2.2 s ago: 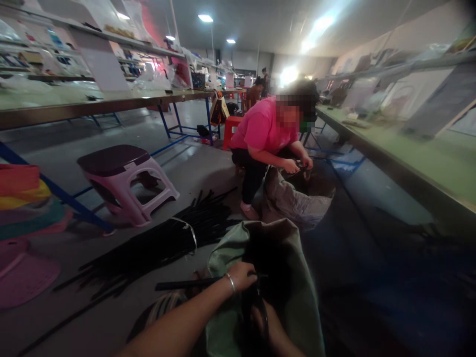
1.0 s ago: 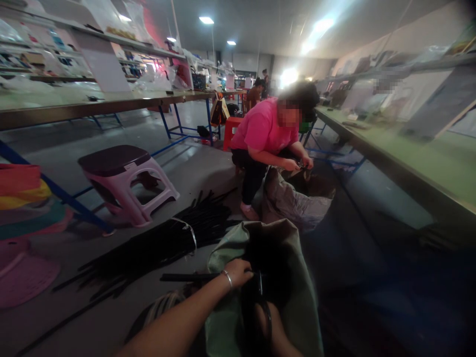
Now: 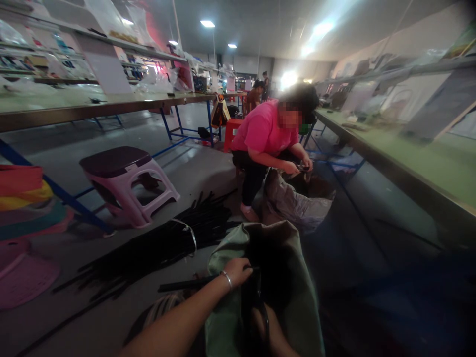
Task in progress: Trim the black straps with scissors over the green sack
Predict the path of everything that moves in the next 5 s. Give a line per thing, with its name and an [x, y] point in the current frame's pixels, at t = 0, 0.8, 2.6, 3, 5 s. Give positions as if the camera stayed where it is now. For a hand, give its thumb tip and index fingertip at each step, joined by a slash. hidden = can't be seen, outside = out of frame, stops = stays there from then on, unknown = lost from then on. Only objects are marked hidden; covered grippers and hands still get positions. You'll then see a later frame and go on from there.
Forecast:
left hand: [251, 270]/[251, 269] [253, 282]/[254, 280] [253, 279]/[253, 279] stops
right hand: [253, 306]/[247, 308] [251, 308]/[247, 307] [250, 308]/[250, 317] [250, 310]/[251, 319] [254, 305]/[248, 310]

